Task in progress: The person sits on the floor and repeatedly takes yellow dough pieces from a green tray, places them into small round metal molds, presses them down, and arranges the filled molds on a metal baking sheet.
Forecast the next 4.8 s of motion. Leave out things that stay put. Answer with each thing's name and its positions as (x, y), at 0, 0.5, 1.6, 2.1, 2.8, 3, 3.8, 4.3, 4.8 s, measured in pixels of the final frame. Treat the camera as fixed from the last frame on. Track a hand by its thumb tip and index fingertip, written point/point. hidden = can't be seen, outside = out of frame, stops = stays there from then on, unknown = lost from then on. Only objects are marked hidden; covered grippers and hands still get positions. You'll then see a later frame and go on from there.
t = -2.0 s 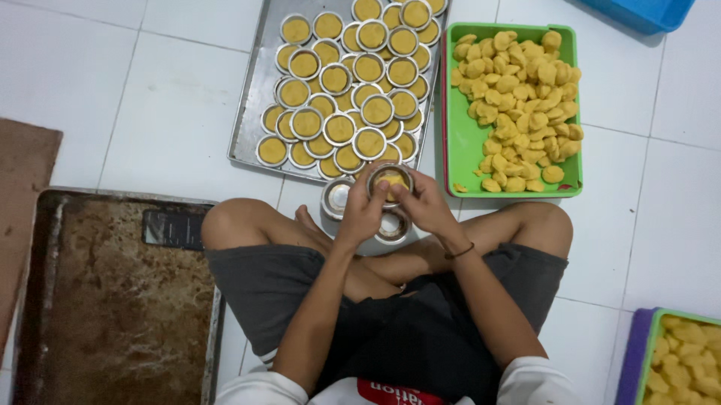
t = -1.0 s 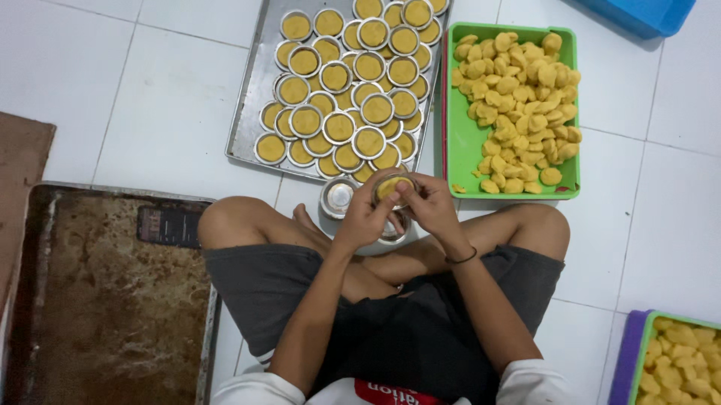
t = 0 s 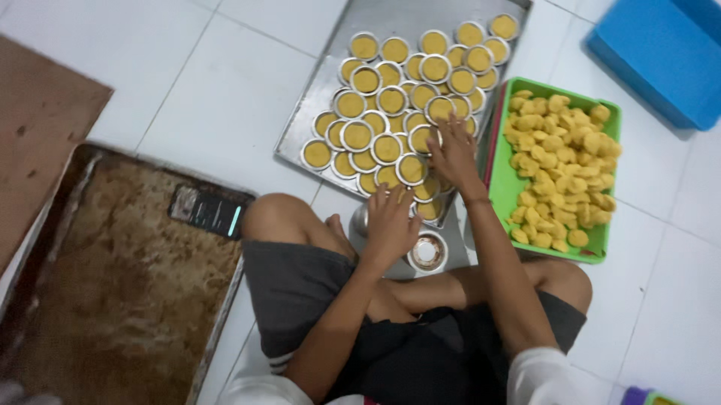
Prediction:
round metal mold: (377, 217) (377, 217) (377, 217) (377, 217) (377, 217) (376, 219) (438, 213) (428, 195) (447, 208)
yellow dough piece: hidden hidden hidden hidden hidden hidden (522, 197) (462, 194) (445, 204)
left hand: (419, 218)/(413, 192) (203, 196)/(211, 189) (202, 211)/(166, 193) (212, 228)/(178, 194) (400, 256)/(400, 210) (388, 251)/(388, 206) (450, 210)/(443, 214) (421, 186)/(415, 180) (446, 210)/(459, 194)
right hand: (428, 137)/(436, 119) (451, 229)/(483, 199) (455, 212)/(498, 187) (456, 215)/(494, 189) (533, 212)/(544, 200) (535, 205)/(555, 196) (546, 204)/(540, 198) (453, 207)/(468, 190) (457, 205)/(451, 210)

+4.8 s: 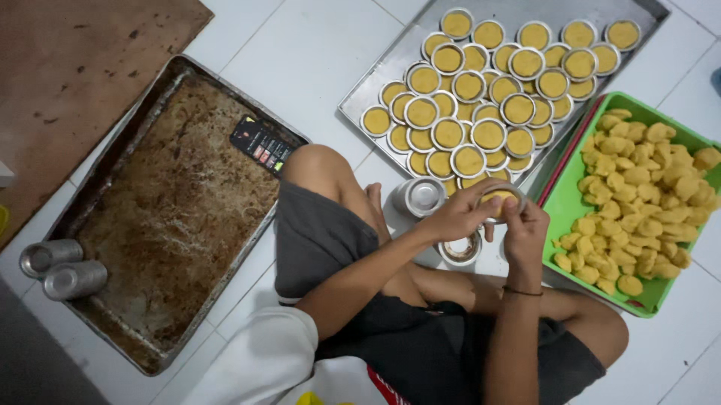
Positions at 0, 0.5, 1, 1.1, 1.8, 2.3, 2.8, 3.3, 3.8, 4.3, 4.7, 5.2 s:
round metal mold: (499, 202) (490, 207) (488, 179) (494, 180) (468, 106) stops
round metal mold: (425, 196) (425, 196) (425, 196) (425, 196) (425, 196) (465, 197) (478, 184) (484, 187) (489, 201) (485, 197) (488, 187) (443, 79)
yellow dough piece: (498, 199) (488, 206) (486, 178) (493, 181) (468, 106) stops
yellow dough piece: hidden hidden hidden hidden hidden hidden hidden (480, 192) (484, 198) (486, 197) (487, 187) (443, 79)
left hand: (501, 197)/(520, 184) (505, 211)/(522, 192) (492, 170)/(496, 157) (503, 173)/(504, 156) (418, 219)/(442, 177) (476, 196)/(453, 198) (475, 172)/(462, 178) (480, 180)/(490, 170) (501, 209)/(518, 186) (490, 184)/(504, 179) (505, 194)/(511, 172) (419, 216)/(435, 178)
right hand: (511, 201)/(503, 205) (508, 200)/(506, 224) (463, 205)/(495, 171) (481, 185)/(489, 164) (562, 182)/(564, 168) (591, 186)/(628, 170) (652, 208)/(638, 231) (492, 191)/(487, 179) (504, 196)/(494, 208) (496, 195)/(490, 198) (504, 178)/(492, 184) (472, 79)/(477, 69)

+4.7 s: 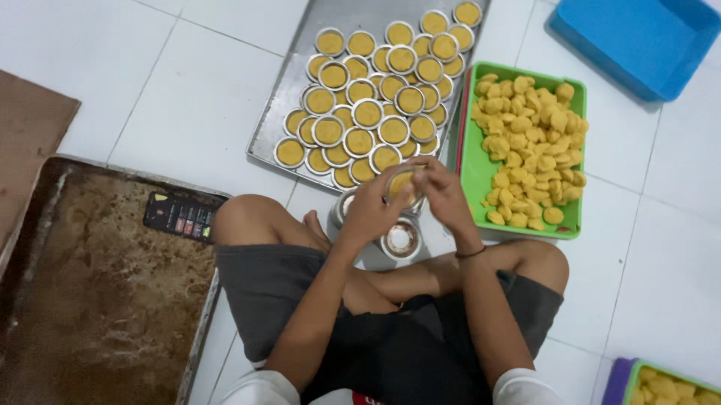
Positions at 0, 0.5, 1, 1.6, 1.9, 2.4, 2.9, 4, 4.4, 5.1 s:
round metal mold: (403, 186) (333, 100) stops
round metal mold: (350, 207) (350, 207) (355, 216) (390, 199) (399, 199) (396, 195) (402, 198) (409, 196) (415, 199) (409, 194)
yellow dough piece: (402, 186) (333, 100) stops
yellow dough piece: hidden hidden hidden hidden (509, 163) (496, 183) (534, 179) (410, 194) stops
left hand: (415, 190)/(414, 168) (358, 230)/(360, 191) (355, 220)/(351, 203) (390, 189)/(368, 198) (392, 178)/(380, 191) (388, 175)/(381, 188) (397, 179)/(389, 191) (410, 185)/(416, 173) (426, 205)/(437, 177) (426, 198)/(431, 178)
right hand: (412, 174)/(405, 182) (360, 92)/(361, 82) (478, 209)/(481, 202) (483, 165)/(494, 156) (522, 166)/(522, 162) (506, 173)/(510, 174) (537, 171)/(557, 169) (405, 207)/(406, 176) (418, 190)/(429, 208) (421, 185)/(416, 201)

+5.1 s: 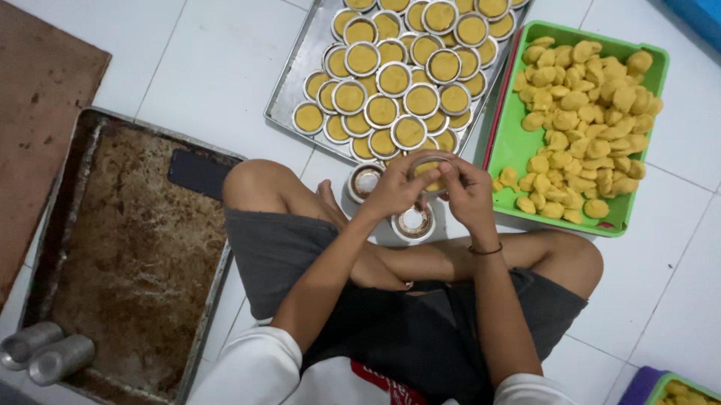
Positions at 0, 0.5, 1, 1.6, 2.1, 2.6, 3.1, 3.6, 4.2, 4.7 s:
round metal mold: (429, 171) (432, 163) (417, 99) (405, 23) stops
round metal mold: hidden hidden (369, 135) (379, 145) (408, 159) (404, 153) (425, 151) (423, 161) (430, 163) (438, 159)
yellow dough piece: (428, 172) (422, 132) (417, 99) (405, 23) stops
yellow dough piece: hidden hidden hidden hidden (532, 130) (521, 141) (425, 151) (424, 158) (428, 163) (436, 160)
left hand: (446, 177)/(454, 155) (434, 158)/(437, 150) (371, 123)/(367, 122) (398, 140)/(394, 120) (408, 150)/(413, 143) (406, 146)/(415, 144) (416, 135)/(430, 128) (426, 151)/(432, 134) (426, 155)/(433, 139) (439, 173)/(447, 142)
right hand: (444, 161)/(437, 178) (434, 160)/(443, 155) (427, 91)/(438, 81) (456, 69)/(457, 62) (519, 126)/(530, 134) (527, 132)/(527, 137) (423, 155)/(428, 142) (427, 162)/(425, 155) (452, 152)/(446, 165) (460, 142)/(462, 170)

